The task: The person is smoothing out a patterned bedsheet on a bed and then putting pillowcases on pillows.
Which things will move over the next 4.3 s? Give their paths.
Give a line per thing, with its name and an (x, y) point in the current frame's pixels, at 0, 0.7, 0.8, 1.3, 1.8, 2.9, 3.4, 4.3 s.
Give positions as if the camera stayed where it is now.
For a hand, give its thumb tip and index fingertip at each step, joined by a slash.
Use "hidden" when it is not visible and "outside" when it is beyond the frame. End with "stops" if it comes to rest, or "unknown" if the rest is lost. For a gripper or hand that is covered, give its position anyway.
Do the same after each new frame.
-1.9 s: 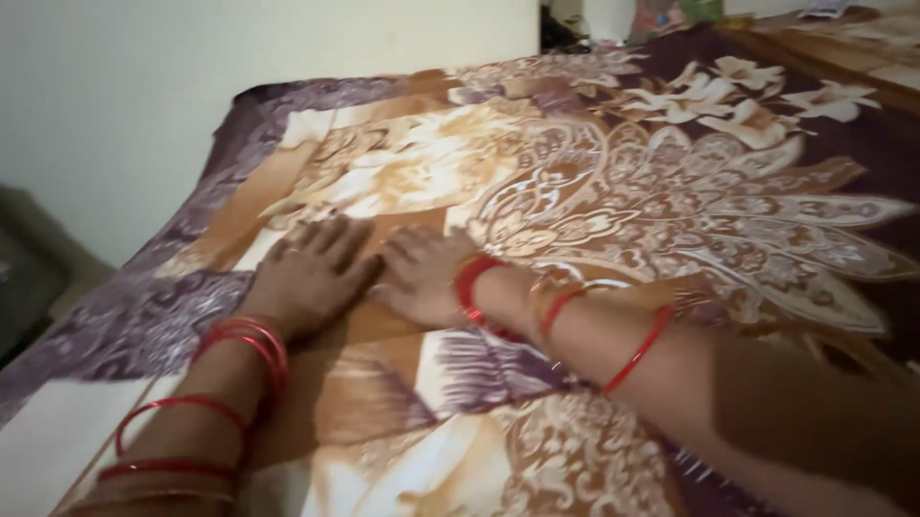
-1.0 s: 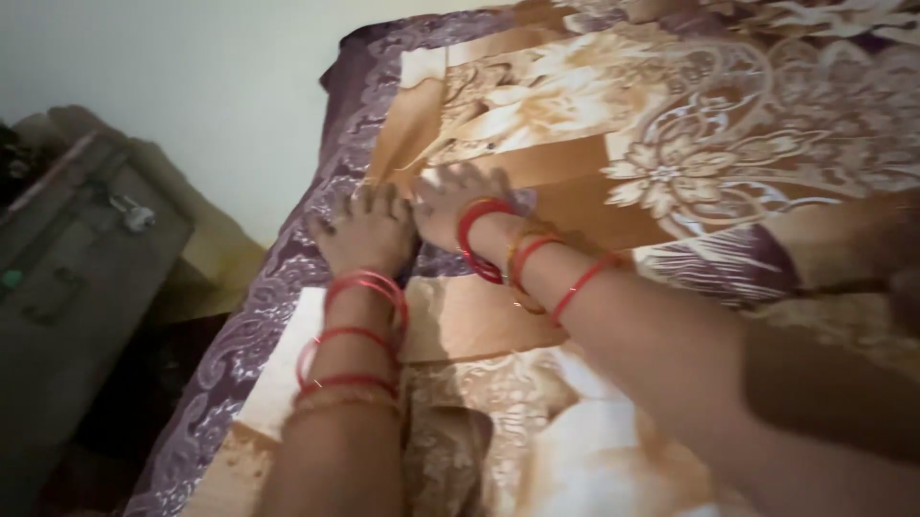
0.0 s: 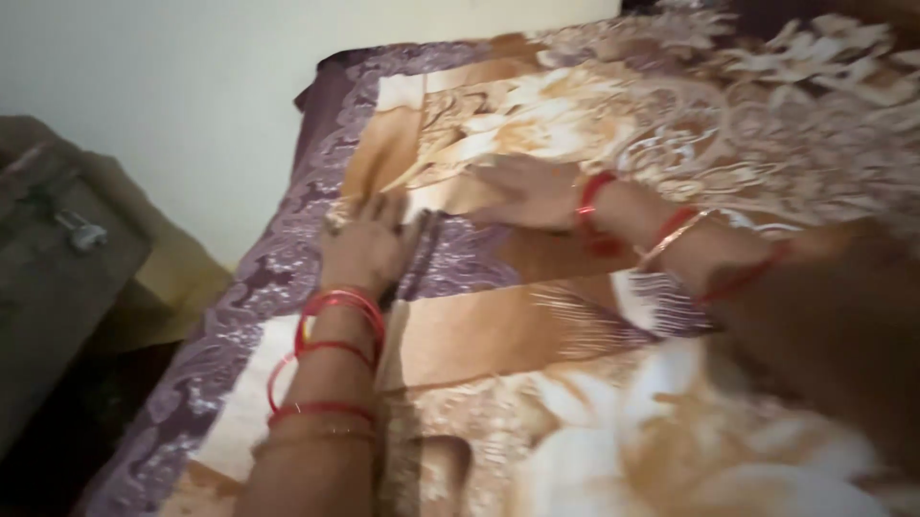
purple and brown patterned bedsheet: (618, 316) (893, 392) outside hidden hidden hidden outside outside
left hand: (400, 210)/(380, 185) (572, 473)/(575, 404) outside/(654, 495) unknown
right hand: (475, 220)/(477, 167) outside/(642, 435) outside unknown

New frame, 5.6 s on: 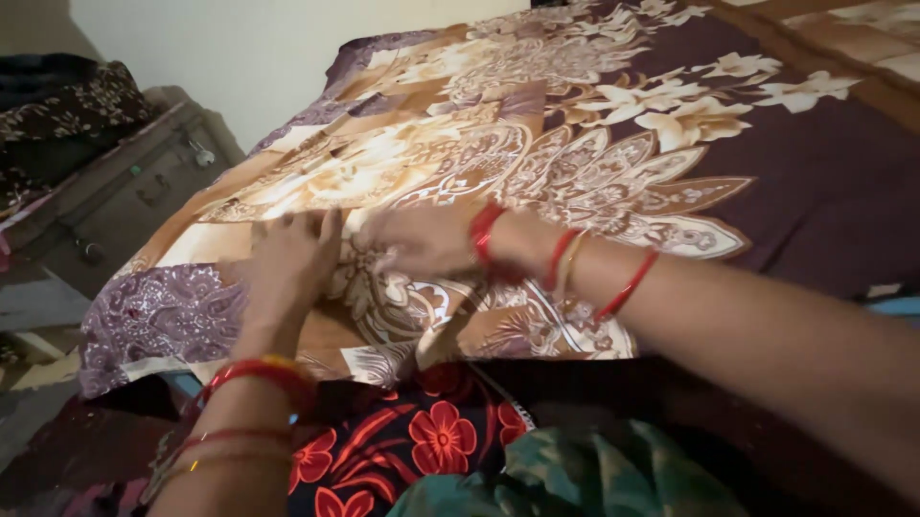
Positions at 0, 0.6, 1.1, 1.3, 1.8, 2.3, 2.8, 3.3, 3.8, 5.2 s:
left hand: (342, 218)/(325, 214) (428, 230)/(426, 200) (449, 204)/(426, 175) (448, 205)/(426, 176) (472, 212)/(468, 184) (517, 198)/(500, 167) (427, 196)/(411, 173) (405, 194)/(399, 186) (477, 209)/(449, 177) (461, 224)/(450, 209)
right hand: (386, 274)/(362, 230) (481, 254)/(462, 210) (528, 190)/(522, 156) (531, 202)/(519, 163) (520, 230)/(490, 204) (553, 190)/(544, 162) (524, 187)/(515, 156) (420, 257)/(429, 247) (497, 218)/(483, 179) (455, 185)/(449, 171)

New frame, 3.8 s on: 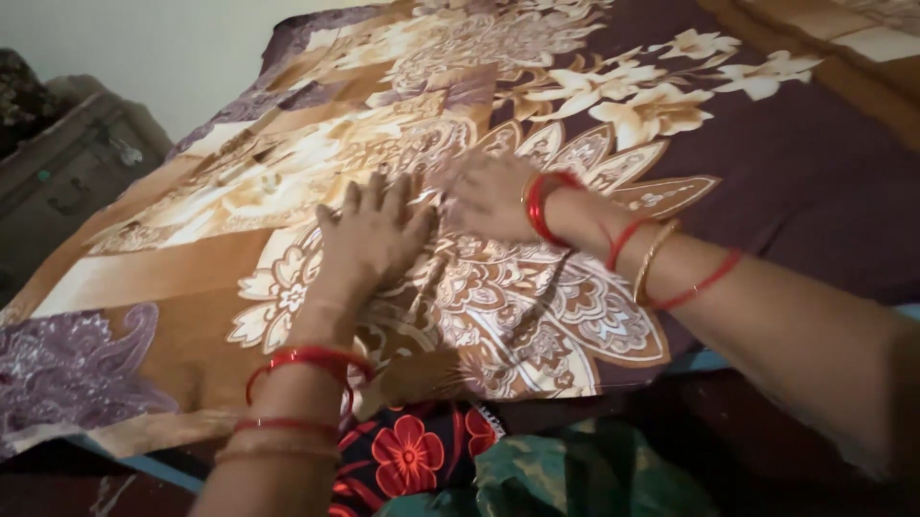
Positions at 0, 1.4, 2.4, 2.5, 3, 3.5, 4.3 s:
purple and brown patterned bedsheet: (467, 129) (446, 194) hidden hidden hidden hidden hidden
left hand: (427, 210)/(394, 174) (406, 231)/(396, 212) outside outside outside outside outside
right hand: (450, 218)/(433, 174) (403, 181)/(397, 163) outside outside outside outside outside

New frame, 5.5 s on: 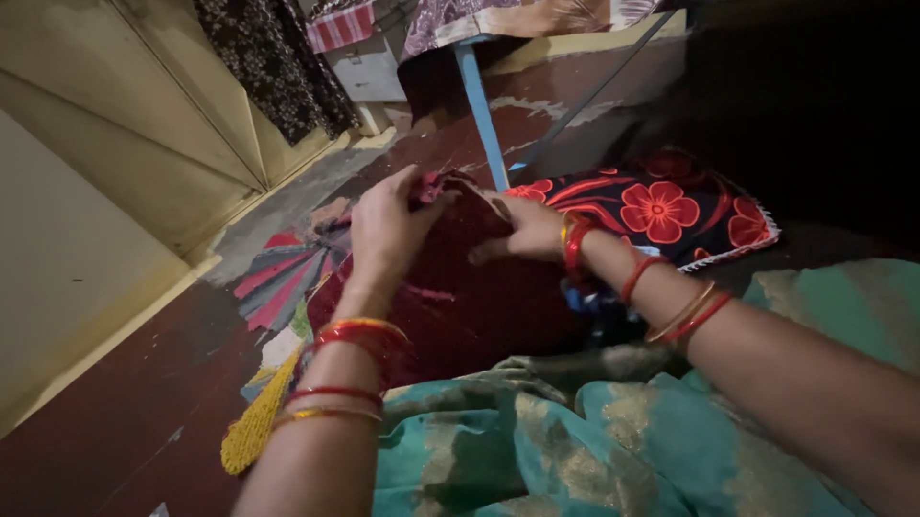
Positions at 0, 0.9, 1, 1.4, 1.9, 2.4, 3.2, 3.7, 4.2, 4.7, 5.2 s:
maroon quilted pillow: (453, 294) (472, 178) (466, 164) (449, 182) (421, 223) (439, 197) (450, 243) (424, 242) (422, 237) (422, 216) (457, 65)
left hand: (451, 201)/(425, 188) (396, 90)/(310, 67) (387, 128)/(334, 129) (375, 102)/(306, 136) (358, 52)/(316, 45) (291, 47)/(276, 25) (422, 148)/(384, 64) (401, 238)/(382, 105) (421, 218)/(408, 153) (425, 189)/(400, 121) (381, 25)/outside
right hand: (473, 262)/(461, 215) (544, 122)/(530, 107) (550, 98)/(533, 78) (478, 146)/(493, 68) (399, 163)/(374, 70) outside (518, 164)/(501, 165) (418, 69)/(443, 118) (488, 88)/(495, 112) (582, 70)/(626, 31) outside

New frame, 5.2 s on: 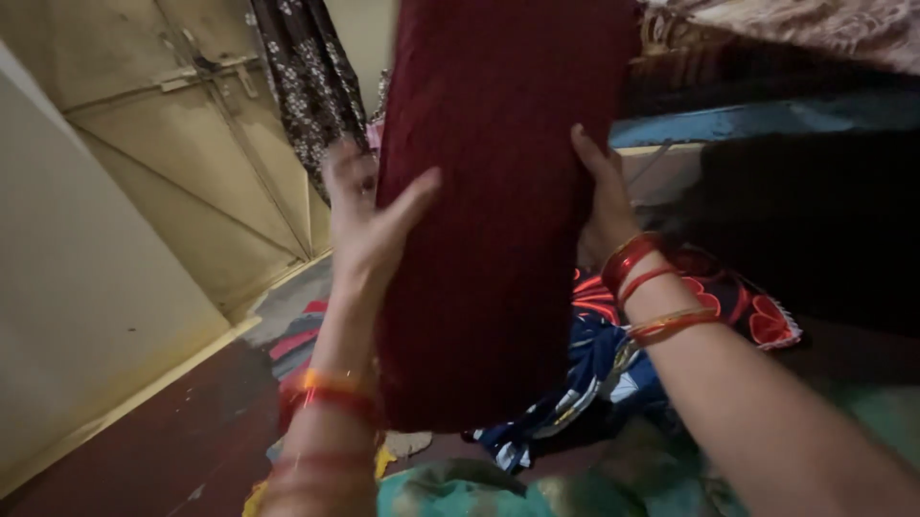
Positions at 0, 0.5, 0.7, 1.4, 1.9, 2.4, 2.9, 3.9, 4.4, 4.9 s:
maroon quilted pillow: (489, 201) (487, 309) (477, 290) outside (772, 13) outside hidden hidden hidden hidden
black pillow with red flowers: (712, 302) (712, 302) (712, 302) (712, 302) (712, 302) (712, 302) (712, 302) (712, 302) (712, 302) (617, 311)
blue patterned cloth: (589, 381) (589, 381) (589, 381) (589, 381) (589, 381) (589, 381) (589, 381) (547, 365) (541, 390) (488, 413)
left hand: (435, 181)/(351, 137) (442, 226)/(424, 204) (419, 157)/(394, 129) outside outside (824, 1)/outside (544, 227)/(532, 182) (548, 338)/(527, 289) (517, 356)/(501, 329) (517, 323)/(492, 327)
right hand: (577, 129)/(572, 123) (476, 192)/(541, 125) (497, 215)/(572, 144) outside outside outside (563, 209)/(553, 177) (561, 346)/(541, 307) (526, 388)/(524, 375) (521, 350)/(520, 347)

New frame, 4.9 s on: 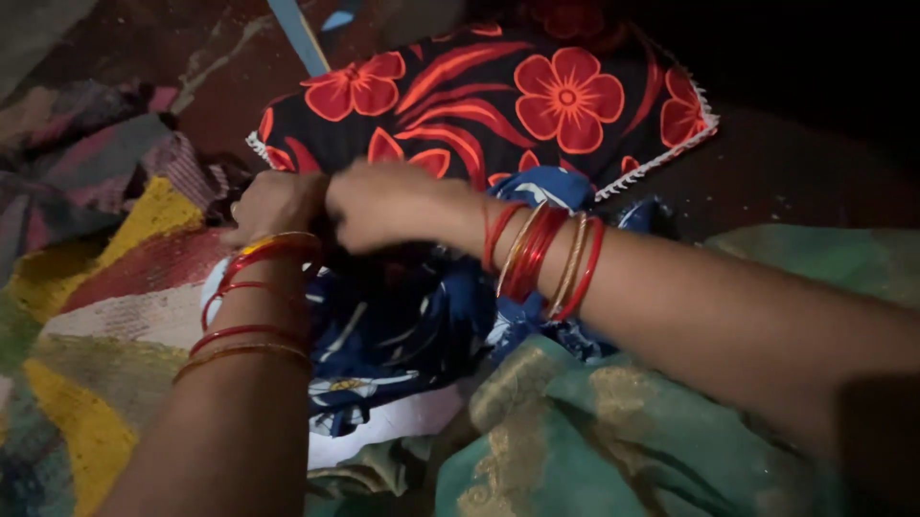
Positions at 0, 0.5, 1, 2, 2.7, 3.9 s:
black pillow with red flowers: (482, 122) outside hidden hidden hidden hidden
left hand: (336, 178)/(293, 190) outside unknown
right hand: (353, 237)/(350, 224) (160, 165)/outside unknown

